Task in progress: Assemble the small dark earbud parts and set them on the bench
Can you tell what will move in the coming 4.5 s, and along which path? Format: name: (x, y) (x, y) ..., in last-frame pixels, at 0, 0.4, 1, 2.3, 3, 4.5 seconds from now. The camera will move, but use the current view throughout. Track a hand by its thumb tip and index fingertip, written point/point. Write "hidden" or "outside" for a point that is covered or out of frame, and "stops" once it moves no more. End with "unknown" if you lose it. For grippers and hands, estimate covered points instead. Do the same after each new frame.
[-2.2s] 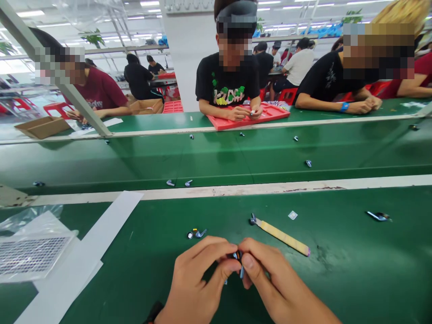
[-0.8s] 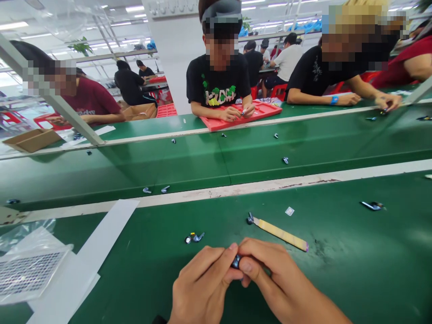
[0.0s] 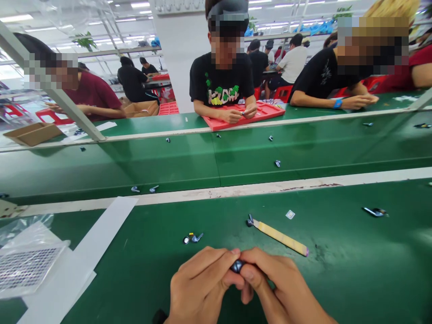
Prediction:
dark blue earbud: (237, 266) (239, 270) (250, 273) (268, 286) (253, 255) (201, 185)
dark blue earbud: (193, 238) (193, 238) (193, 238) (193, 238) (193, 238) (232, 267)
left hand: (238, 273)/(249, 259) (239, 277)/(253, 262) (252, 275)/(258, 269) (257, 302)/(280, 301) (236, 299)/(248, 271) (219, 270)/(229, 261)
right hand: (241, 268)/(237, 289) (241, 272)/(253, 305) (254, 274)/(263, 308) (278, 293)/(275, 308) (259, 249)/(264, 262) (233, 271)/(225, 273)

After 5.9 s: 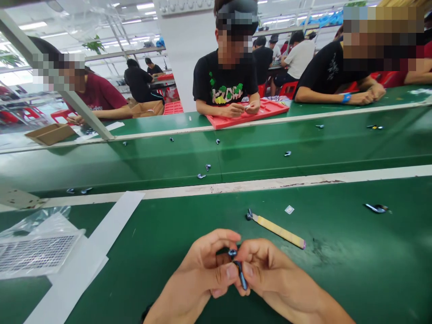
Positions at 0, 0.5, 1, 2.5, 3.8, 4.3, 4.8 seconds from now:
dark blue earbud: (239, 268) (241, 249) (237, 247) (239, 247) (243, 247) (245, 253) (249, 257)
left hand: (240, 269)/(238, 245) (230, 258)/(245, 232) (235, 257)/(245, 235) (243, 246)/(240, 240) (246, 247)/(248, 238) (247, 259)/(255, 245) (255, 264)/(256, 246)
right hand: (246, 272)/(241, 266) (247, 243)/(240, 248) (243, 241)/(239, 247) (248, 244)/(242, 248) (250, 244)/(247, 249) (250, 253)/(251, 280) (253, 261)/(261, 286)

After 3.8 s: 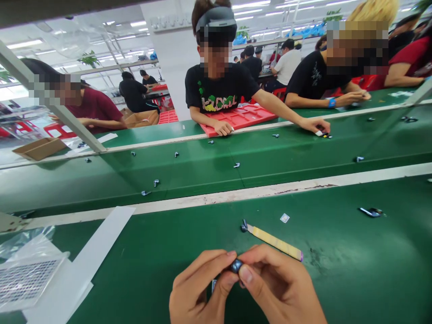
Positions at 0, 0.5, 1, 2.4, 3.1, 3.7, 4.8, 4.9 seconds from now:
dark blue earbud: (236, 265) (237, 273) (241, 278) (246, 285) (256, 284) (257, 301) (256, 312) (256, 310)
left hand: (235, 269)/(238, 259) (238, 283)/(244, 268) (244, 291)/(244, 269) (246, 289)/(262, 280) (249, 310)/(263, 313) (250, 302)/(266, 302) (253, 311)/(262, 301) (253, 311)/(262, 303)
right hand: (240, 266)/(238, 271) (240, 276)/(243, 306) (245, 285)/(255, 314) unknown

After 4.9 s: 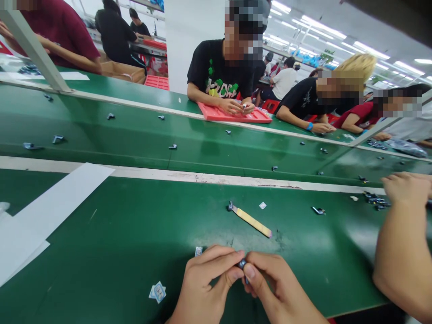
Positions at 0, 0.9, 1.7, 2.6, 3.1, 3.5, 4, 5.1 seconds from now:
dark blue earbud: (243, 265) (245, 263) (239, 262) (237, 263) (236, 263) (240, 269) (250, 282) (240, 273)
left hand: (242, 266)/(253, 258) (239, 269)/(256, 262) (232, 265)/(245, 263) (234, 264)/(246, 254) (231, 267)/(243, 252) (239, 269)/(252, 275) (247, 278)/(258, 290) (230, 286)/(246, 260)
right hand: (245, 268)/(242, 287) (246, 263)/(247, 284) (237, 264)/(243, 287) (237, 264)/(242, 293) (236, 266)/(239, 292) (243, 274)/(239, 292) (252, 285)/(245, 286) (248, 285)/(241, 292)

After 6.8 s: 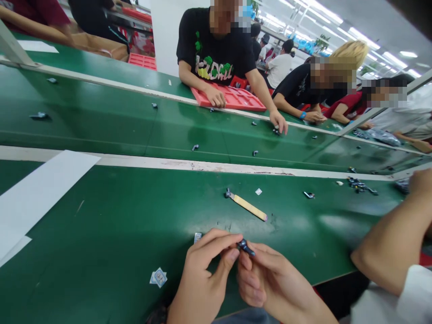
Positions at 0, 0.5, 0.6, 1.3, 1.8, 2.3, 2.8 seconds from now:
dark blue earbud: (245, 247) (249, 241) (247, 241) (256, 237) (213, 149) (213, 141) (202, 134)
left hand: (235, 248)/(248, 244) (238, 253)/(243, 244) (238, 253)/(240, 246) (239, 249)/(242, 242) (200, 153)/(197, 157) (198, 139)/(195, 142) (231, 166)/(229, 164)
right hand: (247, 246)/(246, 269) (243, 251)/(237, 258) (244, 253)/(235, 254) (241, 252)/(238, 247) unknown

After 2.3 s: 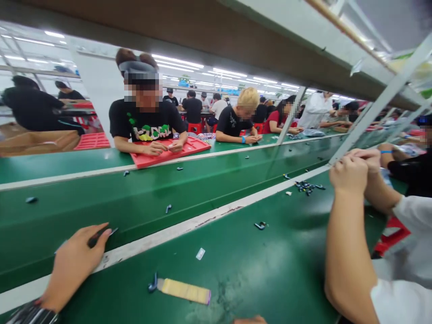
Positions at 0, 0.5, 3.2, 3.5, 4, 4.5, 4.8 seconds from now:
dark blue earbud: (110, 232) outside stops
dark blue earbud: (261, 225) (254, 228) outside outside outside outside outside
yellow utility knife: (184, 291) (184, 291) outside (196, 304) (203, 314) stops
left hand: (103, 229)/(105, 232) (129, 261)/(136, 252) outside outside outside outside outside
right hand: (246, 262)/(244, 248) (253, 218)/(256, 229) outside (200, 311)/(193, 301) outside outside outside

